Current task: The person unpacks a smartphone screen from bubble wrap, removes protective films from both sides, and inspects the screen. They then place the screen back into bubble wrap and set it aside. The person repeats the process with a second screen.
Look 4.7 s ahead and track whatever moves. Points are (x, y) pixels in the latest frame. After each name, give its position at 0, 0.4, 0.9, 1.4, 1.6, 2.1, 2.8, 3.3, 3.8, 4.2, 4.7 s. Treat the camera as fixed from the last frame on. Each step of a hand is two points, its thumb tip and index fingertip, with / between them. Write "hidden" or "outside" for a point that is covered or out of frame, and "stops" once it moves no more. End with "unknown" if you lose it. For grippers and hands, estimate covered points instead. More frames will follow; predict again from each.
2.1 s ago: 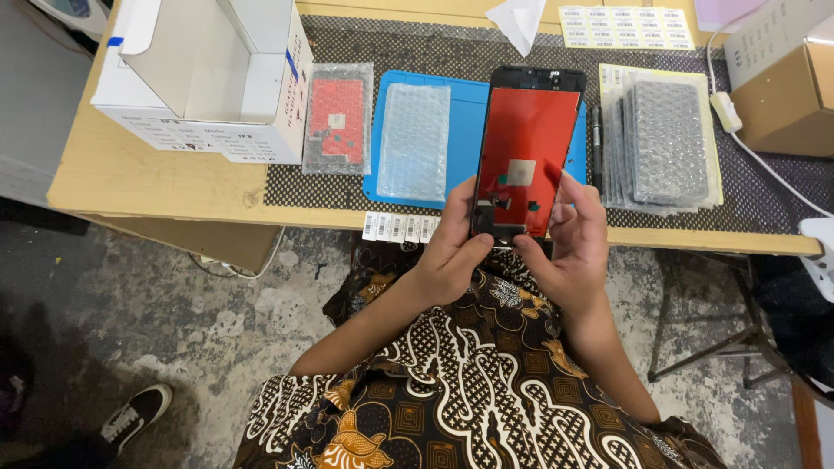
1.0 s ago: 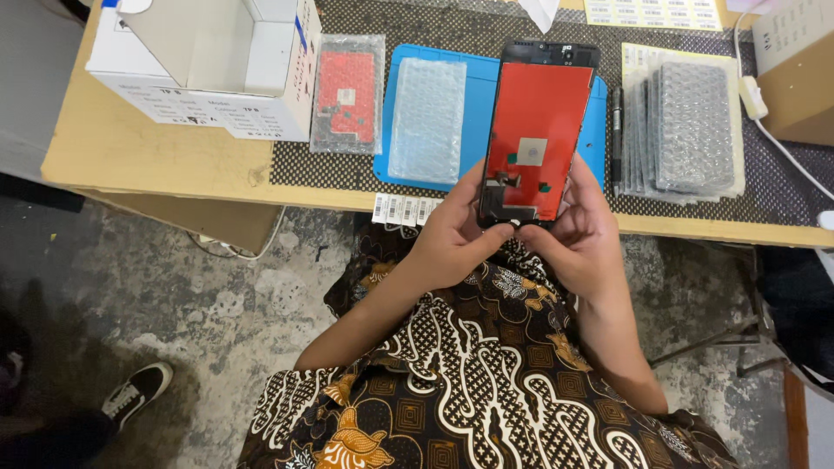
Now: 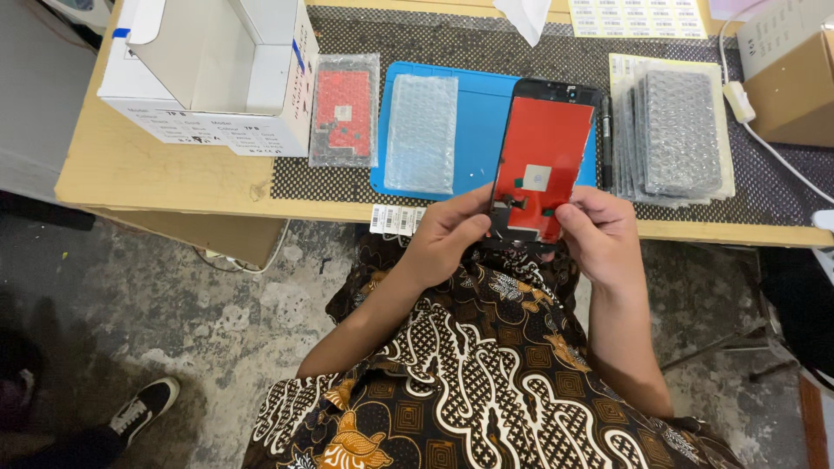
smartphone screen with red backing: (542, 164) (542, 186) (528, 220) (522, 239) (519, 256) (517, 285) (555, 178) (545, 170) (554, 171) (533, 148) (516, 137)
clear protective film: hidden hidden hidden hidden hidden hidden (555, 178) (545, 170) (554, 171) (533, 150) (518, 212)
left hand: (491, 216)/(512, 179) (495, 213)/(518, 204) (491, 210)/(482, 243) (491, 206)/(485, 247) (485, 195)/(483, 242) (511, 196)/(517, 233) (476, 208)/(498, 188) (492, 219)/(502, 190) (509, 231)/(517, 195) (510, 213)/(508, 185) (476, 210)/(470, 199)
right hand: (559, 213)/(547, 202) (571, 199)/(555, 194) (570, 204)/(561, 221) (553, 202)/(563, 243) (547, 218)/(570, 253) (545, 220)/(525, 181) (635, 186)/(640, 174) (632, 164)/(626, 154) (637, 162)/(651, 150) (506, 213)/(504, 212) (602, 243)/(614, 244)

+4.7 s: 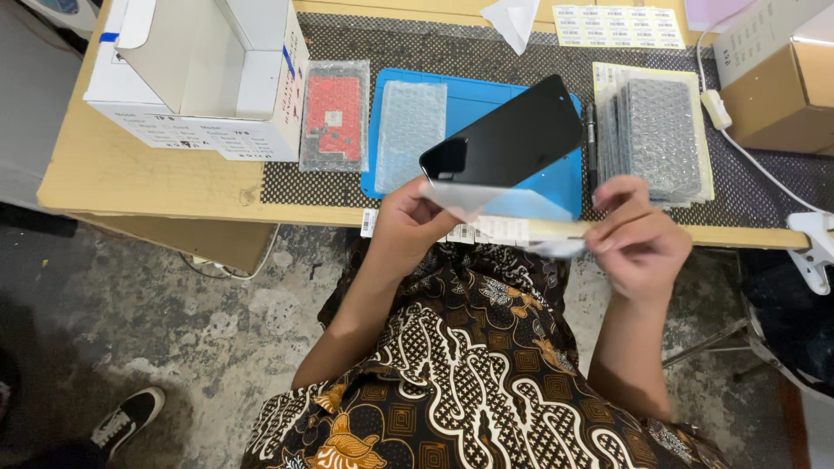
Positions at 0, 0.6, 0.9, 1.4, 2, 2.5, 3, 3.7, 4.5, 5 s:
smartphone screen with red backing: (503, 141) (504, 162) (501, 166) (509, 179) (542, 203) (546, 209) (540, 207) (526, 206) (515, 208) (498, 198)
clear protective film: (506, 215) (512, 247) (503, 250) (509, 269) (535, 300) (537, 305) (533, 303) (526, 292) (511, 273) (500, 252)
left hand: (465, 213)/(459, 202) (450, 223)/(450, 175) (440, 221)/(433, 167) (439, 242)/(440, 196) (446, 262)/(451, 205) (448, 265)/(450, 207) (445, 265)/(449, 209) (445, 266)/(444, 213) (433, 250)/(437, 202) (434, 239)/(434, 190)
right hand: (587, 244)/(599, 245) (598, 240)/(609, 243) (579, 246)/(598, 253) (596, 277)/(607, 271) (624, 323)/(645, 315) (628, 313)/(648, 324) (634, 318)/(644, 317) (618, 291)/(631, 295) (595, 279)/(611, 287) (574, 258)/(589, 263)

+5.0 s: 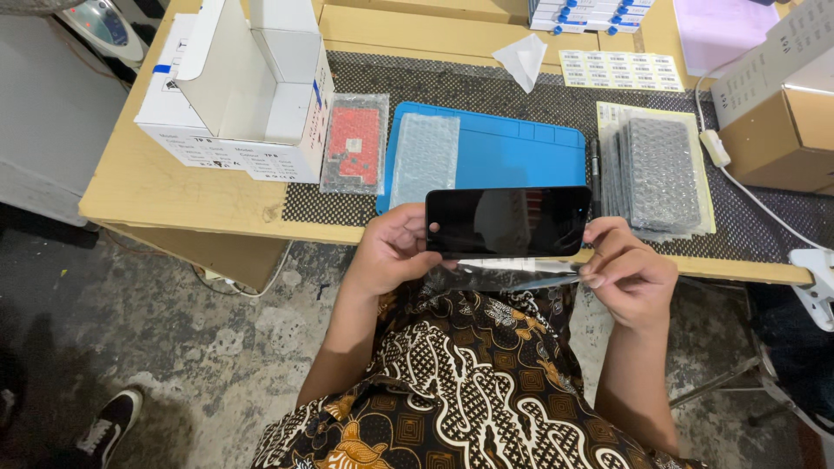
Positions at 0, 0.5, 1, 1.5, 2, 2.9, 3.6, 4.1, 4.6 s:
smartphone screen with red backing: (507, 221) (506, 221) (505, 221) (507, 223) (504, 216) (507, 212) (515, 237) stops
clear protective film: (508, 274) (507, 273) (507, 272) (505, 270) (504, 265) (509, 215) (514, 242) stops
left hand: (446, 257)/(447, 212) (444, 260)/(445, 212) (445, 260)/(446, 213) (442, 256)/(445, 210) (441, 252)/(442, 204) (441, 244)/(441, 199) (443, 252)/(453, 216) (446, 251)/(457, 218) (454, 248)/(466, 213)
right hand: (580, 281)/(594, 286) (580, 279)/(593, 281) (579, 273)/(593, 277) (579, 283)/(595, 288) (580, 275)/(596, 281) (601, 235)/(614, 227) (585, 272)/(587, 271) (584, 275)/(582, 271) (588, 259)/(586, 255)

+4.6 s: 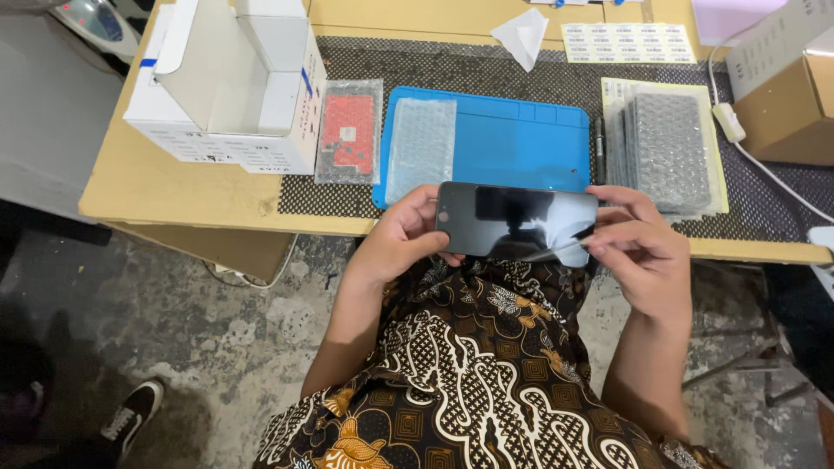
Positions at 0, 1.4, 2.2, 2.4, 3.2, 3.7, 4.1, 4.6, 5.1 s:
smartphone screen with red backing: (516, 223) (514, 230) (508, 233) (509, 237) (517, 248) (516, 243) (516, 239) (521, 172) (537, 167)
clear protective film: (517, 228) (517, 211) (512, 214) (515, 217) (527, 248) (526, 244) (524, 241) (524, 172) (540, 167)
left hand: (452, 237)/(463, 201) (447, 198)/(463, 208) (444, 209)/(460, 217) (446, 211)/(463, 217) (451, 215)/(469, 219) (453, 211)/(467, 218) (452, 207)/(468, 214) (450, 189)/(461, 188) (469, 203)/(485, 193)
right hand: (591, 245)/(589, 240) (607, 204)/(608, 204) (594, 200)/(593, 198) (604, 198)/(605, 204) (618, 262)/(614, 258) (618, 263)/(612, 262) (620, 265)/(614, 262) (642, 261)/(637, 263) (537, 249)/(541, 176)

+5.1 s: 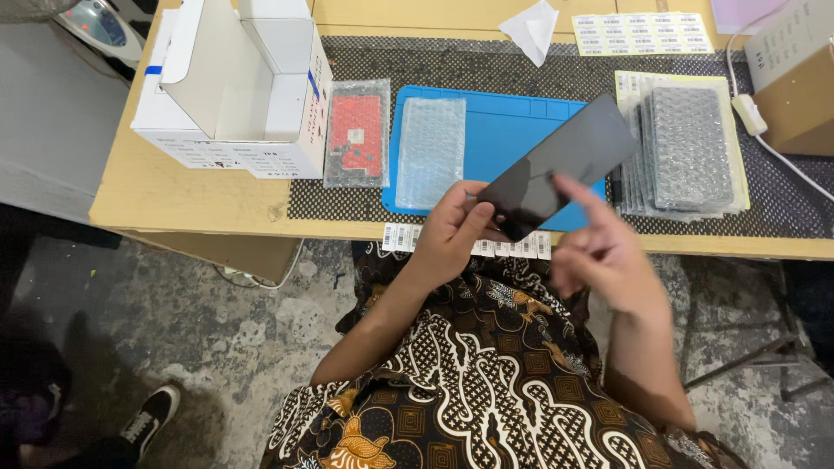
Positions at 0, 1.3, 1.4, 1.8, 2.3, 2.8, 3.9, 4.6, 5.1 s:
smartphone screen with red backing: (553, 168) (573, 185) (570, 186) (561, 184) (553, 189) (558, 186) (566, 198) (570, 220) (566, 218)
clear protective film: (555, 168) (574, 185) (571, 186) (561, 184) (553, 189) (558, 186) (566, 198) (570, 220) (566, 218)
left hand: (483, 206)/(498, 196) (489, 211)/(506, 197) (483, 207)/(505, 191) (494, 205)/(503, 186) (473, 193)/(488, 175) (470, 192)/(494, 167) (495, 222)/(503, 196) (503, 230)/(519, 209) (501, 229)/(517, 207)
right hand: (553, 253)/(557, 177) (602, 213)/(599, 197) (595, 215)/(593, 202) (570, 220)/(569, 203) (561, 220)/(562, 197) (568, 227)/(564, 209) (655, 190)/(617, 212) (638, 197)/(621, 178) (681, 188)/(629, 187)

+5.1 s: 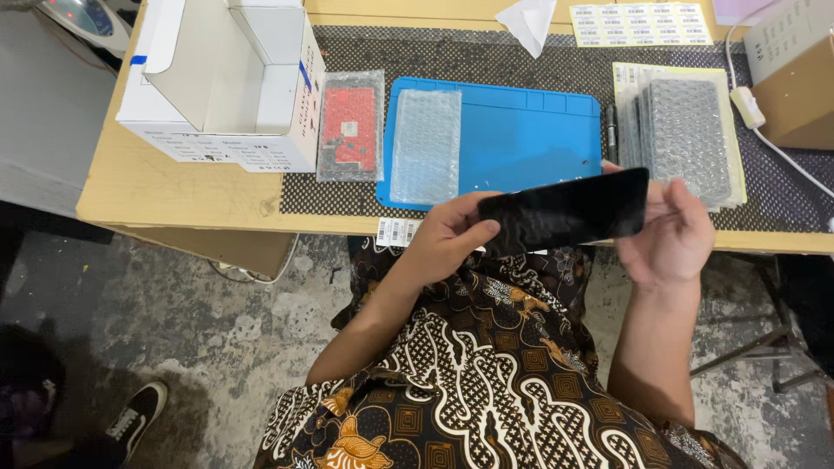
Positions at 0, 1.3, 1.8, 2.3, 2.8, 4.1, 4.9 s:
smartphone screen with red backing: (563, 212) (547, 166) (548, 214) (564, 246) (551, 205) (438, 179) (476, 191)
clear protective film: (563, 212) (547, 166) hidden hidden hidden hidden hidden
left hand: (497, 223)/(513, 201) (535, 239)/(517, 156) (523, 254)/(556, 253) (534, 279)/(561, 261) (519, 243)/(546, 210) (433, 205)/(432, 157) (466, 221)/(470, 173)
right hand: (680, 181)/(627, 181) (526, 228)/(524, 201) (573, 213)/(596, 183) (591, 206)/(602, 209) (532, 222)/(545, 225) (579, 275)/(546, 247) (580, 264)/(547, 238)

